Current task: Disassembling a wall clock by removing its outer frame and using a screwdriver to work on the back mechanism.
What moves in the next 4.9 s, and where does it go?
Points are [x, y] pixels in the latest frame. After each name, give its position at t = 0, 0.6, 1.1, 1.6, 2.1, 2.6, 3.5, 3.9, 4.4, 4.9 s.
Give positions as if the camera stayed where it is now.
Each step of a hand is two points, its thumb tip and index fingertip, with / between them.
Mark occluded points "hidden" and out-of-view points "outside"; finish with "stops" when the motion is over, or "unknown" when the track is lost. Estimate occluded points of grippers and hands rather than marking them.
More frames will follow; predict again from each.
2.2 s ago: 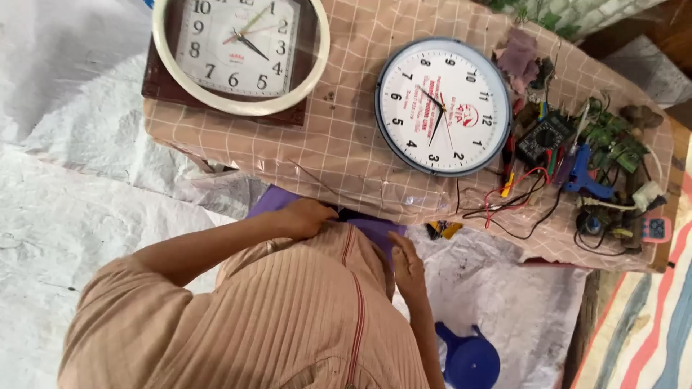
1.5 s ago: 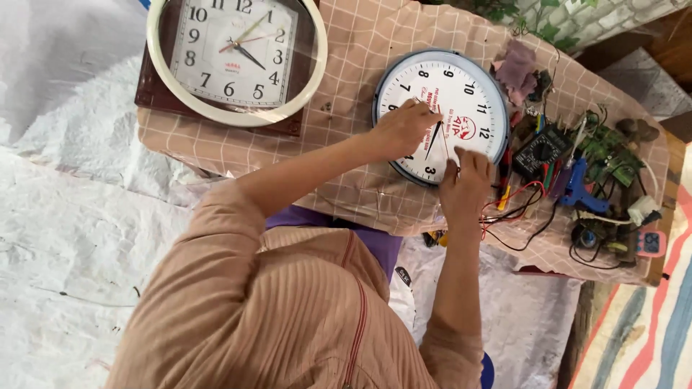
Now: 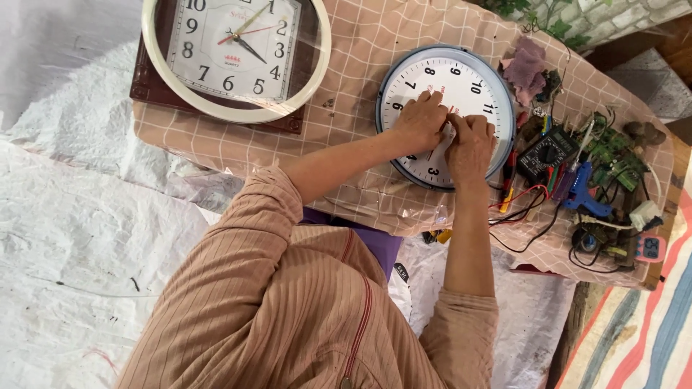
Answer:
left hand: [438, 131]/[440, 120] [430, 121]/[434, 115] [412, 122]/[422, 109] [384, 110]/[375, 84] [386, 107]/[377, 82] [384, 111]/[376, 86] [423, 149]/[420, 145] [426, 154]/[421, 143] stops
right hand: [462, 128]/[450, 118] [454, 132]/[446, 119] [450, 124]/[448, 117] [447, 118]/[447, 118] [450, 121]/[449, 122] [448, 118]/[448, 118] [450, 123]/[453, 123] [453, 119]/[448, 117] [448, 119]/[448, 120] [446, 121]/[447, 121]

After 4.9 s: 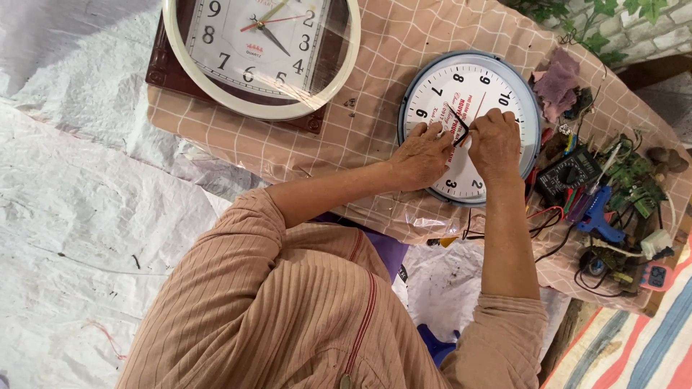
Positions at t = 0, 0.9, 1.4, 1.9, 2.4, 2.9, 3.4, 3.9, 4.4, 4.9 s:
round blue-rimmed wall clock: [469, 129] [469, 129] [469, 129] [469, 129] [469, 129] [469, 129] [471, 130] [464, 131] [476, 108] [474, 64]
left hand: [449, 168]/[448, 150] [449, 169]/[447, 149] [449, 170]/[448, 150] [450, 169]/[447, 150] [449, 169]/[444, 151] [450, 164]/[446, 152] [408, 93]/[415, 71] [417, 108]/[405, 75] [412, 91]/[407, 86] [410, 65]/[381, 39]
right hand: [472, 131]/[474, 132] [474, 131]/[474, 131] [476, 131]/[476, 129] [475, 130]/[476, 130] [477, 132]/[479, 132] [478, 134]/[478, 132] [490, 194]/[517, 195] [481, 191]/[519, 187] [549, 167]/[574, 154] [543, 135]/[565, 117]

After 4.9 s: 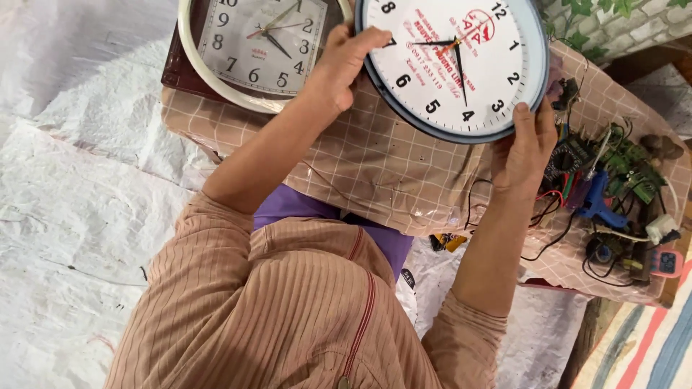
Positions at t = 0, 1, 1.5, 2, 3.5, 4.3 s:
round blue-rimmed wall clock: [452, 45] [411, 120] stops
white ring clock frame: [266, 32] [266, 32] [266, 32] [266, 26] [337, 45] [567, 132]
clear round glass clock cover: [266, 32] [266, 32] [266, 32] [266, 26] [307, 11] [434, 91]
left hand: [391, 41]/[367, 29] [357, 148]/[338, 134] [202, 38]/[174, 8] [182, 6]/[188, 23] outside [344, 39]/[358, 48]
right hand: [520, 103]/[541, 91] [474, 139]/[488, 126] [492, 133]/[499, 117] [341, 71]/[346, 49] [397, 72]/[406, 62] [592, 215]/[586, 206]

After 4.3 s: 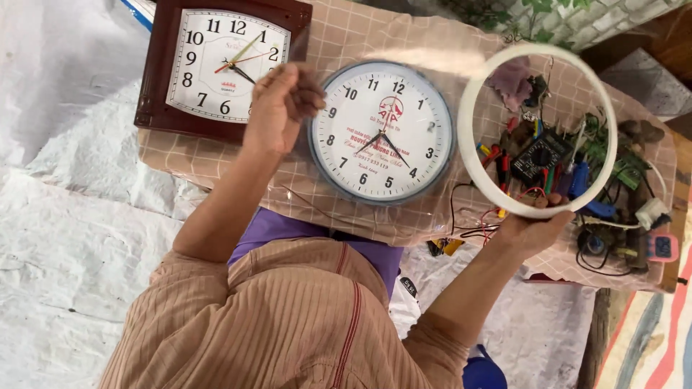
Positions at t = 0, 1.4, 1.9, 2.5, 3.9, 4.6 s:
white ring clock frame: [537, 131] [507, 90] [501, 93] [493, 86] stops
clear round glass clock cover: [391, 108] [382, 122] [382, 128] stops
left hand: [296, 69]/[310, 75] [333, 92]/[340, 100] [332, 98]/[329, 88] [336, 103]/[330, 92] [345, 86]/[347, 73] [345, 85]/[343, 66]
right hand: [574, 211]/[566, 201] [546, 154]/[539, 142] [527, 147]/[525, 146] [425, 172]/[450, 161] [421, 166]/[443, 152] [418, 180]/[444, 165]

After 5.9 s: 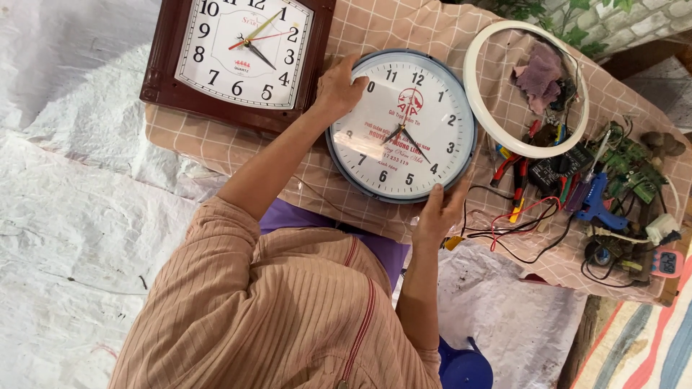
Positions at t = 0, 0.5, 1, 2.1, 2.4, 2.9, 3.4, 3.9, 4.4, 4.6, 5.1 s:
white ring clock frame: [527, 90] [527, 90] [525, 87] [408, 120] [402, 128] stops
left hand: [363, 76]/[360, 58] [360, 86]/[353, 68] [349, 90]/[348, 64] [348, 90]/[351, 60] [340, 99]/[347, 72] [341, 102]/[349, 73] [340, 98]/[348, 71] [345, 82]/[351, 71] [349, 79]/[355, 66] [353, 77]/[354, 85] [355, 74]/[356, 79]
right hand: [440, 186]/[467, 179] [494, 172]/[491, 169] [526, 135]/[515, 143] [439, 190]/[440, 183] [434, 194]/[439, 183] [433, 194]/[461, 183] [432, 197]/[456, 187] [450, 179]/[464, 169] [453, 176]/[467, 181] [455, 176]/[466, 178] [453, 178]/[459, 168]

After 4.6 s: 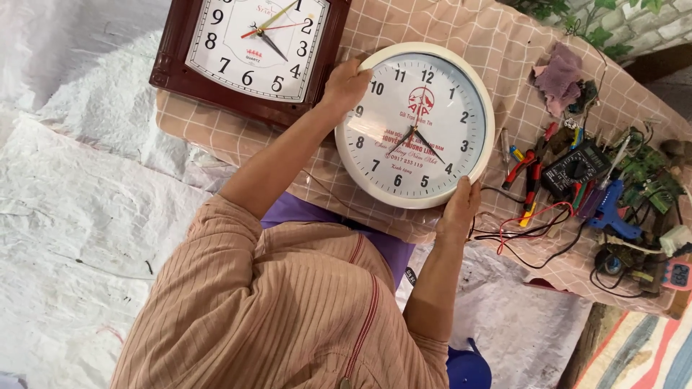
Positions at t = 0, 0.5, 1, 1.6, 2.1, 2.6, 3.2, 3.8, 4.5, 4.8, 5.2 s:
round blue-rimmed wall clock: [414, 126] [413, 129] [412, 127] [412, 127] [412, 127] [412, 127] [418, 130] [459, 81] [430, 58] [449, 117] [437, 149]
white ring clock frame: [415, 125] [414, 128] [420, 115] [285, 28] [266, 14] [284, 26] stops
clear round glass clock cover: [415, 125] [414, 128] [412, 126] [412, 126] [412, 126] [412, 126] [417, 129] [459, 80] [430, 57] [449, 117] [437, 149]
left hand: [367, 72]/[367, 81] [369, 70]/[370, 75] [369, 56]/[362, 62] outside/[217, 10] outside/[200, 17] [356, 141]/[351, 102] [371, 150]/[349, 119] [394, 106]/[367, 78] [362, 89]/[348, 64] [394, 133]/[381, 113] [397, 149]/[394, 131]
right hand: [466, 179]/[477, 181] [464, 181]/[471, 170] [462, 183]/[471, 183] [376, 198]/[401, 159] [367, 190]/[394, 156] [416, 176]/[444, 157] [461, 176]/[492, 164] [472, 184]/[477, 166] [422, 183]/[428, 163] [419, 210]/[420, 197] [483, 219]/[498, 205]

